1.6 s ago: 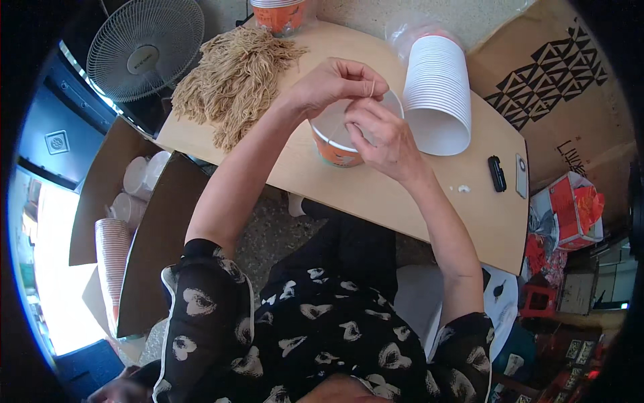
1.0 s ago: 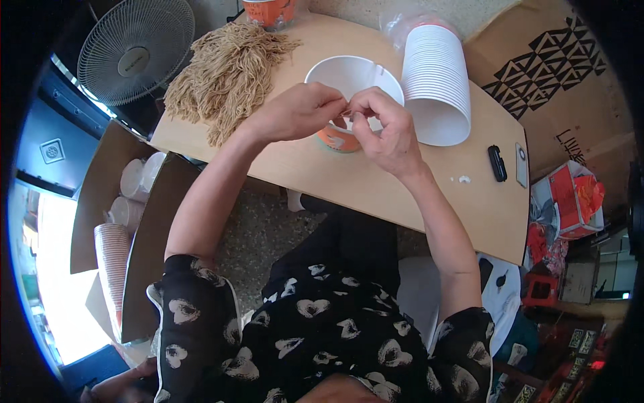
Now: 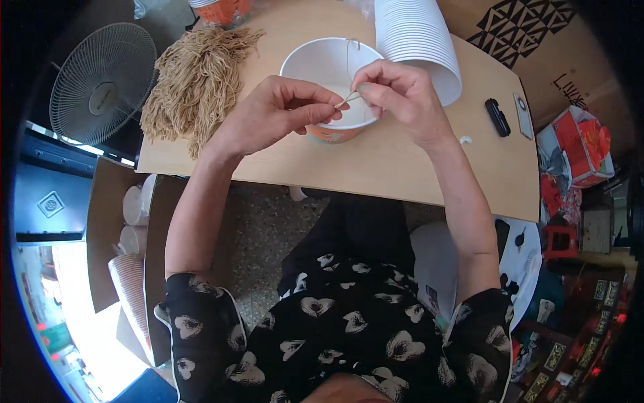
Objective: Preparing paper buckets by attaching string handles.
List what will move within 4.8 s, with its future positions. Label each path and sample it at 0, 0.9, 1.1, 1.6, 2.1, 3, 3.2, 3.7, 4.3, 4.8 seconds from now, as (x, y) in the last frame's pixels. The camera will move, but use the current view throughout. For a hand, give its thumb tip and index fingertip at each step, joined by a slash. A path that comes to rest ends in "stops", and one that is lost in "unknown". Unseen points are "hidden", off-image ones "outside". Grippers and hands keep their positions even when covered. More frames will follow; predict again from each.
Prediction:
orange paper bucket with white inside: (331, 87) (335, 89) (335, 89) (338, 87) (340, 89) stops
piece of tan twine: (348, 97) (343, 100) (342, 101) (339, 97) (333, 98) (338, 100) (333, 94) (329, 98) (324, 94) (325, 92)
left hand: (330, 112)/(342, 107) (333, 107)/(333, 86) (334, 107)/(333, 85) (331, 108)/(330, 94) (325, 107)/(325, 100) (322, 112)/(325, 107) (319, 100)/(316, 93) (317, 95)/(317, 86) (316, 99)/(317, 88) (317, 97)/(315, 81)
right hand: (362, 90)/(355, 93) (349, 90)/(343, 86) (348, 92)/(342, 88) (342, 90)/(346, 94) (337, 97)/(341, 100) (338, 93)/(339, 98) (346, 81)/(337, 79) (326, 113)/(338, 98) (331, 102)/(332, 98) (331, 102)/(332, 100)

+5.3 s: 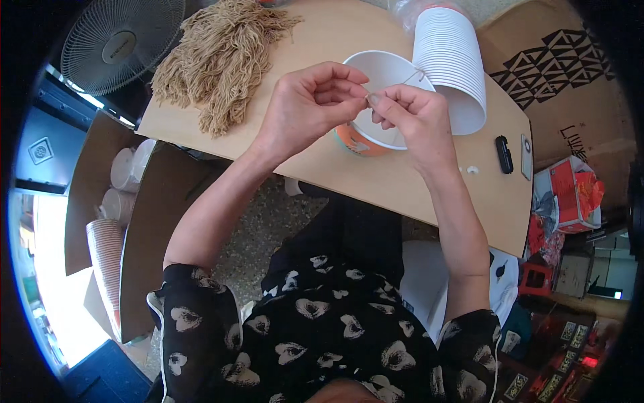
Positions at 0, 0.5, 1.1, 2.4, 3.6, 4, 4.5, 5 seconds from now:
left hand: (359, 102)/(361, 82) (355, 103)/(358, 85) (352, 97)/(354, 85) (355, 111)/(358, 94) (352, 110)/(354, 102) (356, 112)/(357, 104) (360, 111)/(361, 103) (363, 111)/(363, 104)
right hand: (374, 98)/(369, 104) (378, 97)/(368, 109) (368, 105)/(364, 92) (373, 101)/(365, 101) (375, 115)/(370, 100) (370, 118)/(370, 104) (384, 104)/(378, 100) (378, 108)/(372, 102)

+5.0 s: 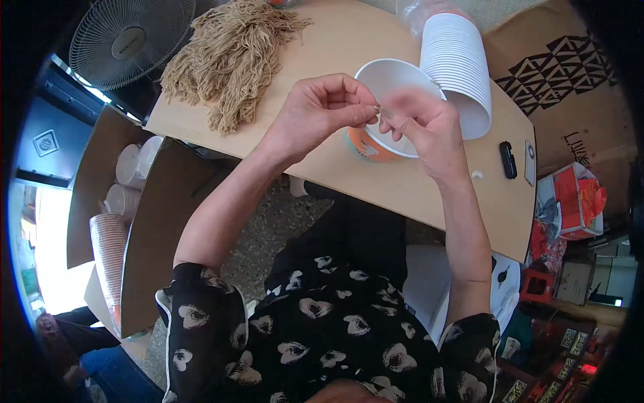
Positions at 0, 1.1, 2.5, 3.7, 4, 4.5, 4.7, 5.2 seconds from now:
orange paper bucket with white inside: (396, 109) (397, 110) (380, 99) (352, 19) (355, 3) stops
piece of tan twine: (380, 110) (385, 103) (439, 137) hidden hidden hidden hidden hidden
left hand: (372, 113)/(372, 106) (375, 111)/(380, 102) (350, 133)/(351, 117) (320, 15)/(313, 10) (359, 14)/outside (434, 96)/(435, 88) (434, 92)/(435, 87) (425, 91)/(430, 86)
right hand: (386, 110)/(380, 104) (396, 95)/(392, 97) (459, 141)/(459, 141) (509, 94)/(508, 76) (472, 184)/(474, 174) (470, 139)/(476, 139) (474, 134)/(480, 137) (475, 132)/(479, 136)

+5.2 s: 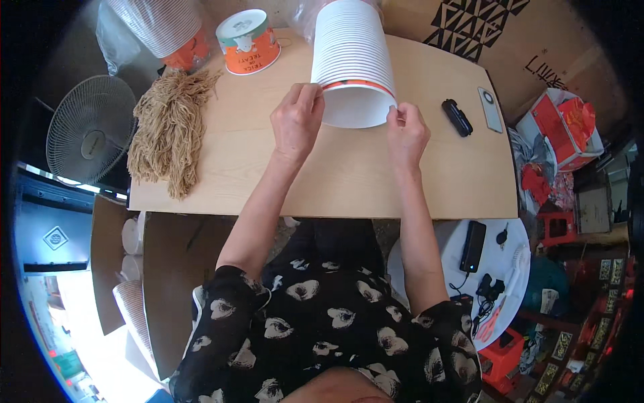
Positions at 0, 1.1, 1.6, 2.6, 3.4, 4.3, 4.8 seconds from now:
orange paper bucket with white inside: (356, 104) (266, 172) (282, 146) stops
piece of tan twine: hidden hidden hidden (269, 218) (345, 234) (343, 237) (345, 248)
left hand: (318, 96)/(318, 91) (230, 159)/(240, 161) (234, 115)/(243, 122) (274, 237)/(271, 227) (315, 270)/(315, 265) (324, 223)/(325, 212) (329, 197)/(319, 180)
right hand: (393, 108)/(399, 111) (311, 183)/(314, 153) (320, 182)/(342, 140) (270, 228)/(262, 225) (382, 179)/(367, 176) (328, 232)/(330, 210) (348, 214)/(345, 210)

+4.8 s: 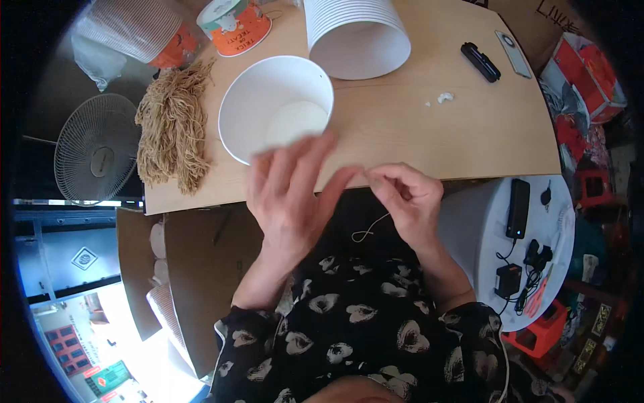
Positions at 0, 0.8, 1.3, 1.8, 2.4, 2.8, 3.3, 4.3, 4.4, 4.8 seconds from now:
orange paper bucket with white inside: (276, 110) (293, 114) (292, 110) (289, 111) (288, 110) (270, 117) (281, 122) (272, 122) stops
piece of tan twine: (374, 223) (347, 153) (339, 147) (363, 150) (374, 189) (358, 121) (362, 113) (381, 112) (382, 112) (372, 115)
left hand: (345, 162)/(328, 141) (322, 168)/(317, 156) (323, 145)/(330, 132) (330, 136)/(325, 135) (356, 149)/(376, 93) (350, 143)/(360, 118) (363, 113)/(374, 115) (358, 122)/(359, 116) (359, 122)/(360, 117) (356, 120)/(355, 118)
right hand: (373, 181)/(369, 176) (352, 163)/(352, 157) (339, 156)/(341, 150) (361, 147)/(360, 125) (369, 122)/(364, 112) (376, 115)/(368, 109) (372, 115)/(366, 104) (398, 101)/(386, 89) (401, 101)/(389, 86) (385, 111)/(379, 108)

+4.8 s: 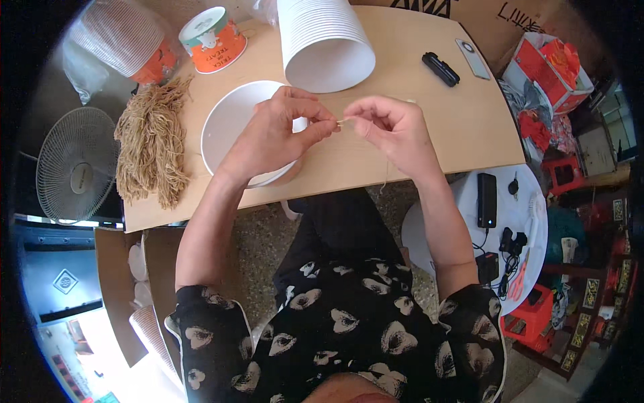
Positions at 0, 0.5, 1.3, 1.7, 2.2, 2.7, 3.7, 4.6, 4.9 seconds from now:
piece of tan twine: (342, 122) (338, 125) (340, 128) (334, 126) (334, 124) (333, 123) (328, 126) (335, 123) (325, 122)
left hand: (328, 128)/(327, 126) (329, 122)/(329, 125) (326, 134)/(330, 123) (324, 126)/(324, 108) (320, 127)/(317, 119) (322, 129)/(317, 123) stops
right hand: (353, 118)/(348, 116) (355, 125)/(351, 122) (339, 115)/(333, 115) (333, 116)/(331, 119) (335, 116)/(335, 123) (344, 135)/(340, 128) (331, 129)/(330, 129) (348, 119)/(336, 117) (333, 124)/(329, 117)

